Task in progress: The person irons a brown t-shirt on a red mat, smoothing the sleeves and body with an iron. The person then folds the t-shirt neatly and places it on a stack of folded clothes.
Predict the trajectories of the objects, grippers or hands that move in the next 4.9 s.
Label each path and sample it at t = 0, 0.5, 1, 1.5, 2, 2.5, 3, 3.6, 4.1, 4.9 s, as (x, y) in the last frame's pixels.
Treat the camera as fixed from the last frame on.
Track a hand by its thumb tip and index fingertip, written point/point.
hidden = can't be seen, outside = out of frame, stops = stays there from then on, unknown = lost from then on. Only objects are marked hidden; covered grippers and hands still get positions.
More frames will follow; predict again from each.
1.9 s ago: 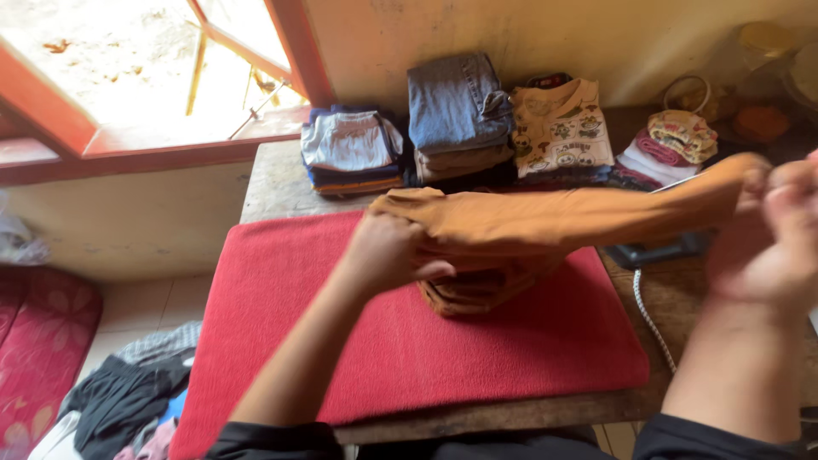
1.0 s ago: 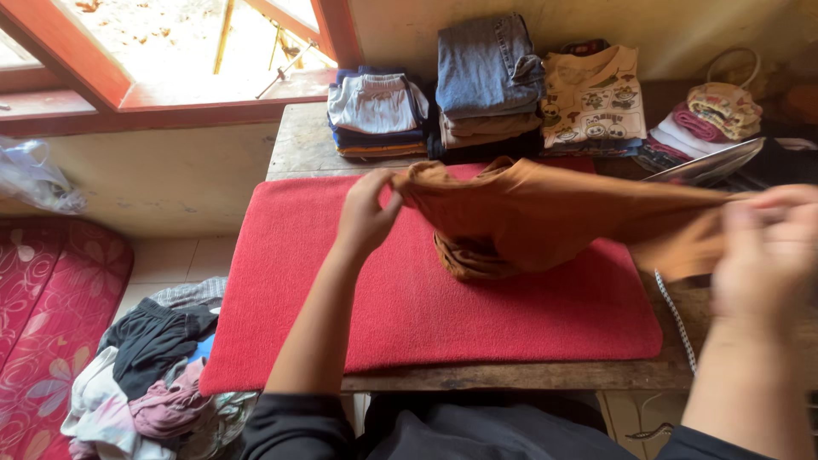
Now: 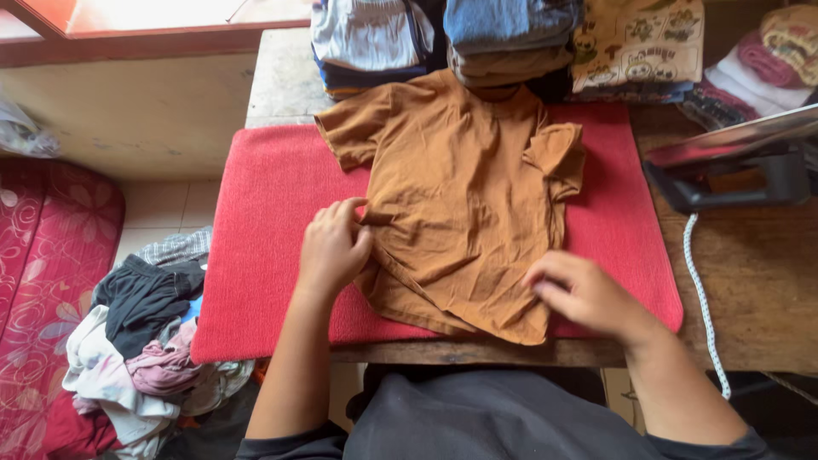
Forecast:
brown t-shirt: (463, 204) (451, 196) (492, 210) (495, 276) (499, 34) (474, 142) (451, 132) (483, 217) (504, 219) (429, 317)
left hand: (363, 227)/(359, 202) (323, 232)/(308, 219) (362, 276)/(356, 236) (264, 340)/(223, 348) (194, 108)/(203, 70) (165, 162)/(169, 103) unknown
right hand: (536, 290)/(527, 281) (575, 289)/(585, 279) (730, 273)/(719, 257) (723, 271)/(727, 252) (669, 146)/(624, 135) (801, 144)/(804, 94) (661, 291)/(670, 280) (640, 287)/(625, 278) (692, 286)/(675, 273) (721, 245)/(697, 226)

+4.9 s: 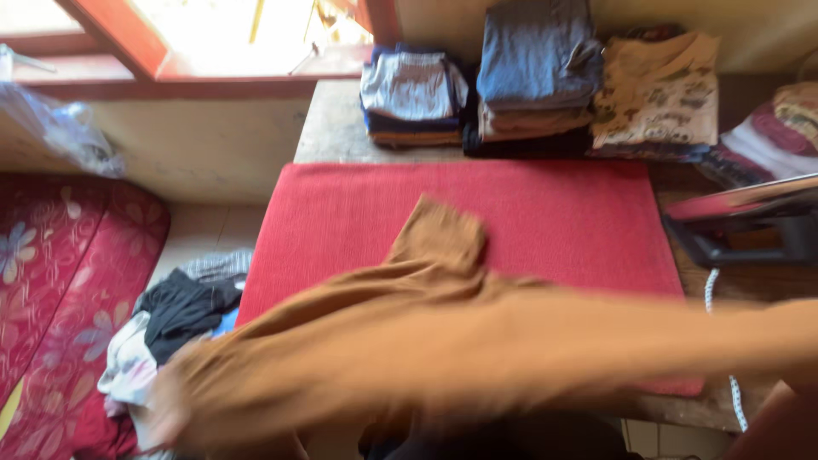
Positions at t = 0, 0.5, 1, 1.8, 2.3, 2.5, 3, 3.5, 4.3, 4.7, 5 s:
brown t-shirt: (447, 339) (499, 79) (495, 210) (486, 265) (477, 256) (480, 255) (482, 256) (489, 265) (487, 254) (469, 249) (469, 239)
left hand: (265, 302)/(257, 272) (265, 25)/outside (366, 303)/(375, 289) (381, 193)/(361, 217) (366, 189)/(342, 180) (367, 219)/(353, 209) (379, 203)/(357, 197) (390, 151)/(377, 151) (484, 234)/(491, 208) (407, 268)/(396, 228) (446, 340)/(453, 291)
right hand: (733, 292)/(709, 272) (800, 100)/(762, 90) (650, 292)/(631, 284) (557, 204)/(557, 200) (532, 182)/(533, 172) (531, 180)/(533, 170) (544, 180)/(542, 167) (575, 163)/(598, 157) (531, 207)/(521, 190) (560, 286)/(575, 246) (581, 351)/(584, 334)

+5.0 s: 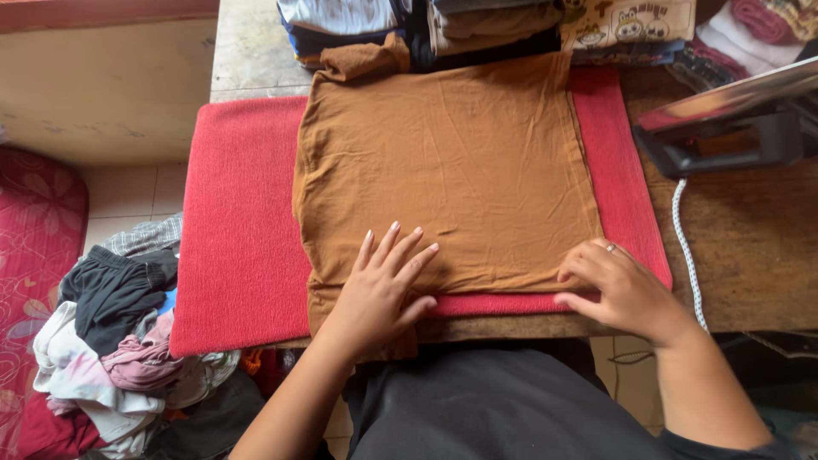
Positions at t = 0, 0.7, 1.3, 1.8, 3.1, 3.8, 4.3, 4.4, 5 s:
black and silver clothes iron: (725, 128) (723, 129) (518, 258) (545, 248) (361, 252) (338, 214) (367, 157) (375, 147) (355, 197)
left hand: (428, 298)/(430, 245) (390, 290)/(392, 260) (310, 275)/(281, 251) (307, 283)/(283, 260) (292, 195)/(286, 197) (307, 200)/(293, 208) (301, 203)/(287, 209) (302, 200)/(287, 205) (300, 137)/(293, 144)
right hand: (566, 289)/(568, 271) (703, 167)/(748, 142) (529, 235)/(531, 220) (556, 241)/(559, 232) (391, 234)/(397, 214) (365, 219)/(374, 199) (384, 137)/(393, 134) (389, 136)/(398, 124) (382, 178)/(381, 168)

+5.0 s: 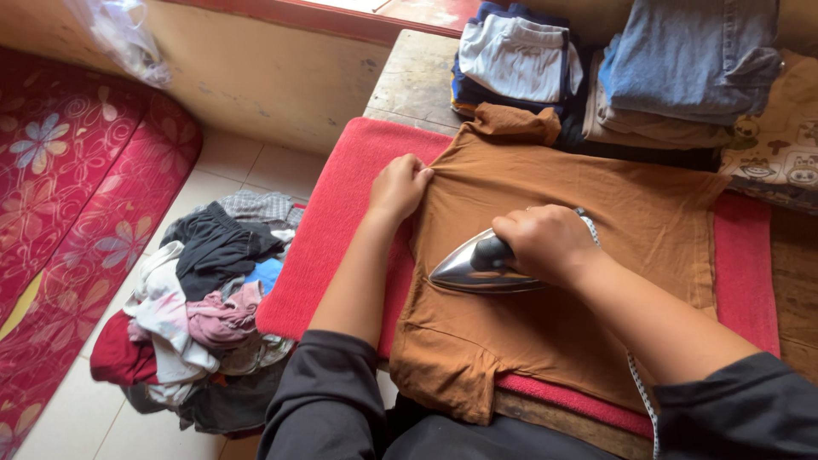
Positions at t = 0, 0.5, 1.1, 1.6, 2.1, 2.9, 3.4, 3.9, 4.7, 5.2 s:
brown t-shirt: (562, 281) (562, 281) (562, 281) (562, 281) (565, 274) (586, 276) (573, 273) (560, 260) stops
black and silver clothes iron: (496, 261) (517, 293) (651, 315) (698, 218) (664, 220) (615, 196) (580, 226) (551, 196) (519, 171) (506, 171)
left hand: (431, 171)/(420, 174) (429, 175)/(416, 175) (536, 257)/(538, 209) (538, 254)/(541, 207) (538, 152)/(553, 147) (535, 109)/(546, 100) (462, 131)/(442, 131) (436, 121)/(426, 124) (455, 133)/(443, 137) (419, 157)/(409, 169)
right hand: (507, 241)/(510, 231) (525, 284)/(541, 267) (685, 305)/(693, 298) (711, 202)/(730, 191) (681, 210)/(686, 200) (629, 185)/(635, 173) (592, 198)/(593, 188) (558, 176)/(561, 164) (522, 156)/(528, 144) (511, 149)/(517, 138)

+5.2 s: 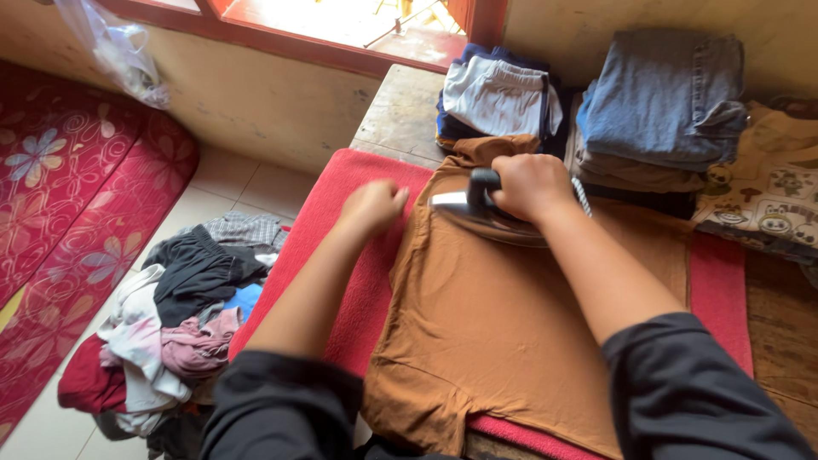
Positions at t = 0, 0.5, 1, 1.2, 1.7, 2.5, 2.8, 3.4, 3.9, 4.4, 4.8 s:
black and silver clothes iron: (492, 211) (487, 260) (456, 340) (465, 324) (463, 354) (626, 453) (665, 334) (629, 393) (613, 297) (680, 359) outside
left hand: (407, 190)/(396, 201) (400, 270)/(382, 269) (381, 263)/(369, 263) (378, 287)/(364, 291) (386, 354)/(364, 360) (499, 358)/(499, 306) (496, 361)/(496, 307) (493, 353)/(487, 300) stops
right hand: (498, 190)/(504, 179) (494, 241)/(501, 229) (468, 329)/(479, 313) (474, 316)/(482, 307) (479, 338)/(490, 326) (653, 446)/(659, 440) (693, 322)/(709, 319) (635, 380)/(664, 381) (621, 284)/(644, 280) (710, 356)/(733, 354) outside

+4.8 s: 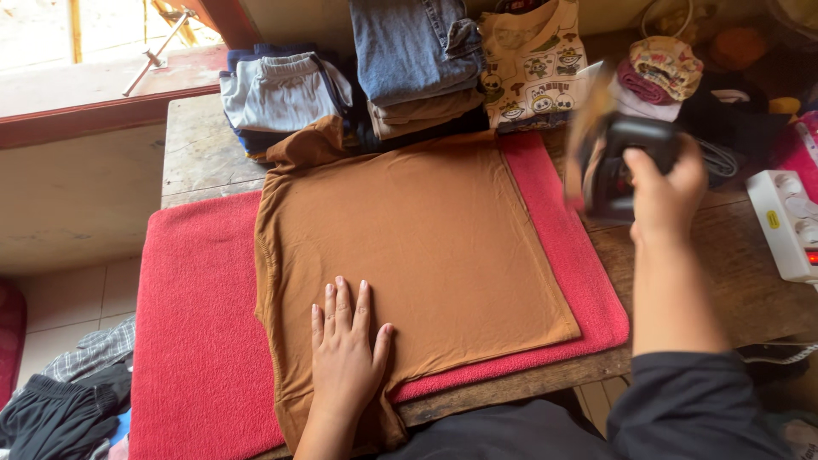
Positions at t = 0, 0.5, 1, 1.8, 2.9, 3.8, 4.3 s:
brown t-shirt: (406, 256) (406, 256) (406, 256) (406, 256) (406, 256) (408, 262) (404, 226)
black and silver clothes iron: (620, 153) (604, 167) (605, 169) (630, 166) (592, 207) stops
left hand: (387, 325)/(359, 283) (388, 325)/(360, 283) (383, 325)/(358, 285) (342, 374)/(342, 339) (306, 393)/(311, 371) (312, 458)/(318, 447) (227, 251)/(258, 257)
right hand: (627, 161)/(645, 144) (601, 196)/(627, 177) (596, 198)/(623, 176) (625, 199)/(668, 182) (573, 337)/(574, 321) (570, 331)/(563, 319) (546, 210)/(546, 188)

